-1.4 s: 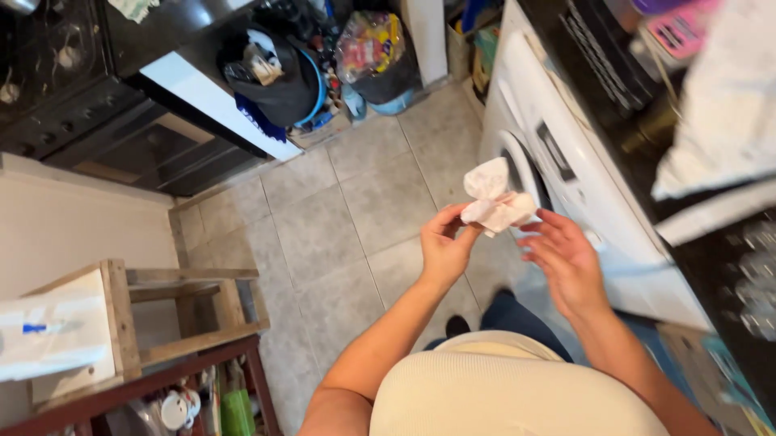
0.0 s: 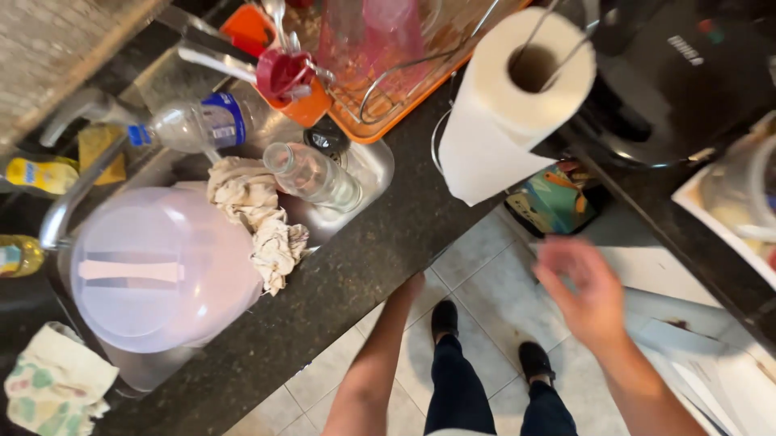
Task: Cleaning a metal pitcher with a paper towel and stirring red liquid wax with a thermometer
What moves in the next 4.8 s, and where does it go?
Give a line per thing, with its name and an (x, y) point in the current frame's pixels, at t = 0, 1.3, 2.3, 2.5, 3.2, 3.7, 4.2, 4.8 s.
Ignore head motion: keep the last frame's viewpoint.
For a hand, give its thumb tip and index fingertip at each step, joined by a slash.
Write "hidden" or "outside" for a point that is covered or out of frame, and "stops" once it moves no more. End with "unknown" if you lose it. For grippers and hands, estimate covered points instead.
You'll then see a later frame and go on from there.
paper towel roll: (515, 97) (491, 110) hidden hidden hidden hidden hidden hidden
white paper towel sheet: (483, 163) (473, 254) outside outside outside outside outside outside
left hand: (437, 291)/(430, 279) (555, 33)/(527, 17) outside outside outside outside outside unknown
right hand: (536, 272)/(548, 248) (506, 249)/(514, 264) outside outside outside unknown

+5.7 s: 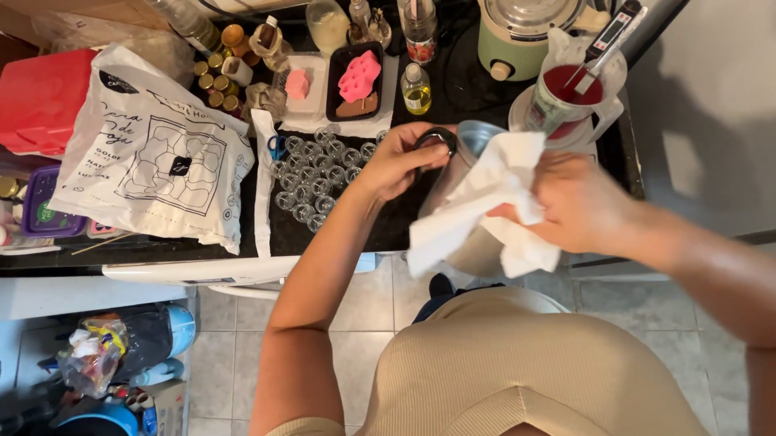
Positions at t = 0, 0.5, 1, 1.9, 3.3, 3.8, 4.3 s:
white paper towel sheet: (487, 203) (638, 76) (517, 87) (462, 120) (504, 106) (568, 104) hidden
metal pitcher with black handle: (473, 200) (551, 159) (487, 139) (463, 184) (458, 114) (481, 121) (486, 126)
left hand: (451, 148)/(445, 147) (468, 186)/(493, 122) (481, 193)/(461, 147) (483, 220)/(463, 176) (411, 137)/(442, 138) (399, 151)/(427, 144) (383, 128)/(444, 104)
right hand: (493, 211)/(516, 200) (630, 95)/(604, 62) (525, 125)/(517, 70) (483, 173)/(469, 131) (468, 153)/(499, 121) (544, 138)/(537, 119) (547, 120)/(541, 120)

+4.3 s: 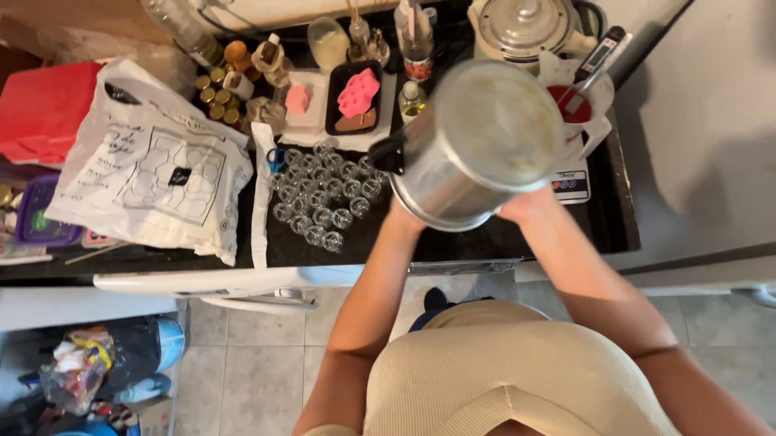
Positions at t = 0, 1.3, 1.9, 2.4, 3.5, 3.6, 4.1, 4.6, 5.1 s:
white paper towel sheet: hidden (429, 255) (445, 160) (491, 140) (480, 111) (489, 121) (479, 152) (484, 194) (512, 218)
metal pitcher with black handle: (479, 143) (445, 197) (461, 163) (469, 185) (454, 157) (454, 148) (468, 154) (495, 188) (481, 235)
left hand: (379, 144)/(438, 122) (386, 141)/(417, 146) (409, 158)/(434, 147) (457, 117)/(470, 137) (444, 68)/(441, 103) (422, 64)/(429, 104) (419, 99)/(441, 109) (464, 182)/(483, 179) (491, 164)/(497, 182)
right hand: (536, 138)/(531, 139) (453, 268)/(460, 251) (426, 193)/(420, 205) (488, 190)/(481, 175) (485, 178)/(477, 162) (474, 195)/(461, 178) (447, 193)/(449, 163) (490, 195)/(478, 217) (526, 234)/(510, 224)

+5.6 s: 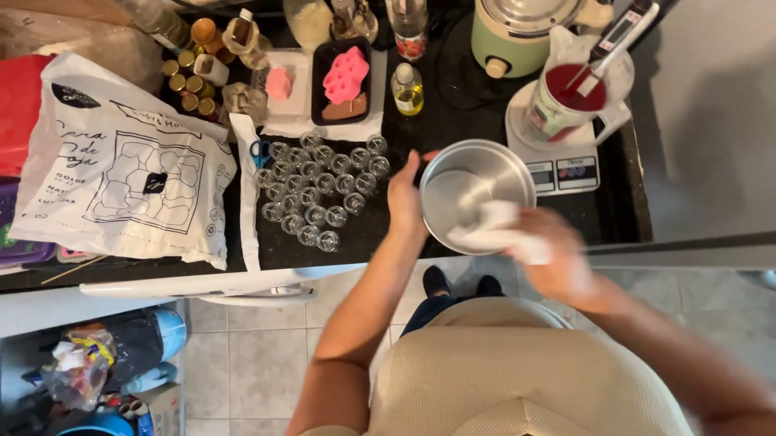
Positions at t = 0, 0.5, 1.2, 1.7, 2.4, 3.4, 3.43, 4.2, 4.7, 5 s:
white paper towel sheet: (503, 233) (495, 200) (504, 211) (481, 168) (448, 127) (498, 205) (496, 208) (439, 211) (424, 204) (424, 198)
metal pitcher with black handle: (477, 196) (462, 137) (469, 135) (451, 108) (407, 71) stops
small bottle of yellow oil: (407, 91) (407, 91) (407, 91) (372, 69) (353, 114) (470, 113) stops
plastic measuring jug of red wax: (571, 99) (571, 99) (571, 99) (571, 99) (571, 99) (571, 99) (571, 99) (575, 95) (572, 100) (513, 150)
left hand: (417, 146)/(431, 155) (400, 118)/(419, 123) (399, 126)/(383, 119) (396, 92)/(367, 52) (376, 128)/(341, 101) (498, 223)/(485, 196) (495, 222)/(483, 201) (429, 214)/(416, 211) (413, 211)/(392, 197) (411, 203)/(398, 187)
right hand: (526, 232)/(526, 229) (500, 178)/(498, 175) (499, 193)/(517, 181) (463, 155)/(499, 124) (440, 109)/(461, 86) (504, 217)/(505, 202) (500, 220)/(501, 202) (629, 95)/(625, 105) (592, 115)/(593, 136) (539, 164)/(540, 182)

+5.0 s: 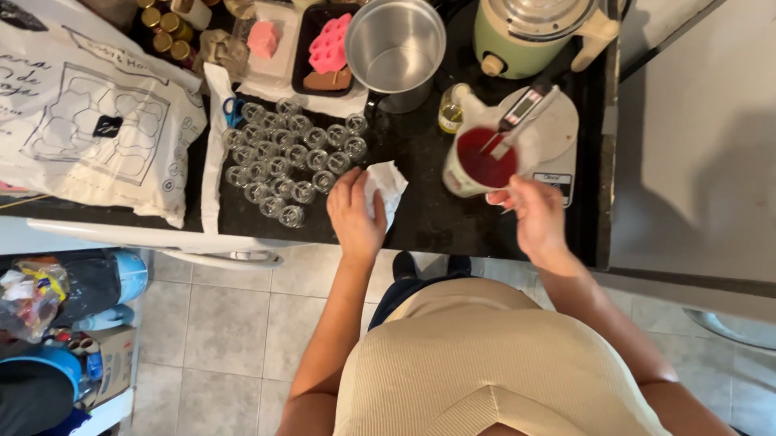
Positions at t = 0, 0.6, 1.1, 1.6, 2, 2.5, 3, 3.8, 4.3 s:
white paper towel sheet: (384, 191) (359, 226) stops
plastic measuring jug of red wax: (483, 159) (435, 188) stops
digital probe thermometer: (523, 107) (523, 107) (416, 141) (422, 150) (418, 148) (422, 150) (424, 151) (441, 139) (451, 135)
metal stirring utensil: (519, 130) (519, 130) (475, 174) (459, 187) (447, 174) (450, 177) (455, 176) (463, 161) (452, 160)
left hand: (377, 192)/(366, 173) (461, 146)/(469, 108) (418, 132)/(421, 114) (423, 142)/(431, 130) (422, 140)/(431, 128) (422, 142)/(432, 130) (423, 143)/(433, 131) (440, 127)/(451, 118) (445, 149)/(458, 115)
right hand: (510, 176)/(508, 194) (470, 182)/(479, 184) (474, 152)/(476, 154) (457, 174)/(456, 178) (448, 165)/(449, 172) (454, 158)/(454, 167) (459, 157)/(459, 163) (465, 133)/(468, 136) (464, 133)/(464, 104)

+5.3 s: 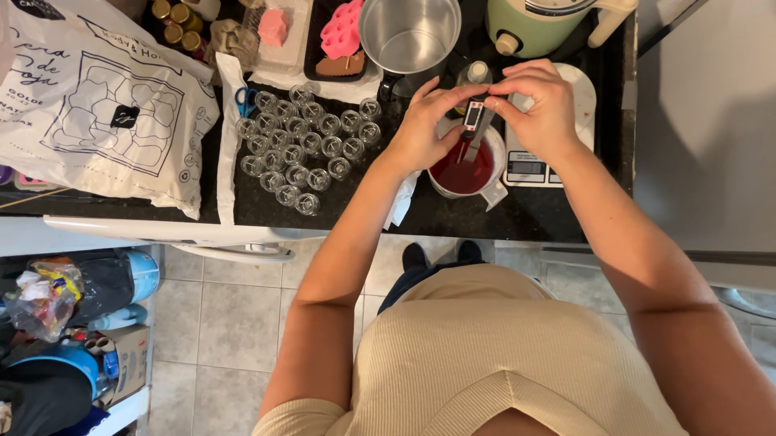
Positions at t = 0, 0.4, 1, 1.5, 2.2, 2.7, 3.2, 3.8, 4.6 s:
digital probe thermometer: (473, 114) (466, 115) (450, 130) (441, 132) (438, 129) (438, 129) (439, 130) (436, 143) (433, 143)
metal stirring utensil: (479, 136) (477, 146) (472, 150) (484, 146) (483, 147) (472, 175) (465, 151) (469, 118) (487, 149)
left hand: (461, 131)/(483, 88) (461, 144)/(473, 91) (451, 129)/(459, 106) (443, 123)/(448, 108) (441, 114)/(445, 100) (442, 115)/(446, 100) (440, 117)/(446, 103) (437, 137)/(437, 123) (437, 129)/(435, 113)
right hand: (483, 99)/(490, 90) (481, 128)/(491, 128) (477, 132)/(477, 136) (485, 142)/(488, 140) (484, 138)/(489, 139) (467, 168)/(472, 169) (467, 143)/(466, 144) (482, 106)/(487, 104) (496, 153)/(494, 149)

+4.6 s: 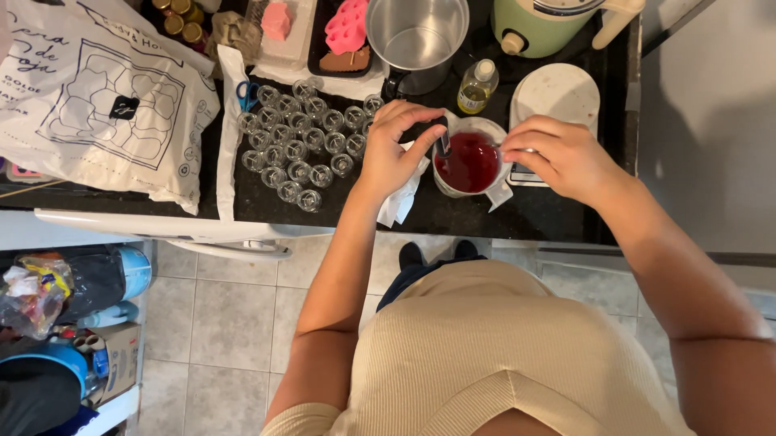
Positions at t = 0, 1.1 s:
digital probe thermometer: (440, 142) (482, 130)
left hand: (444, 128)/(443, 112) (459, 214)/(463, 207)
right hand: (503, 153)/(501, 149) (474, 144)/(473, 130)

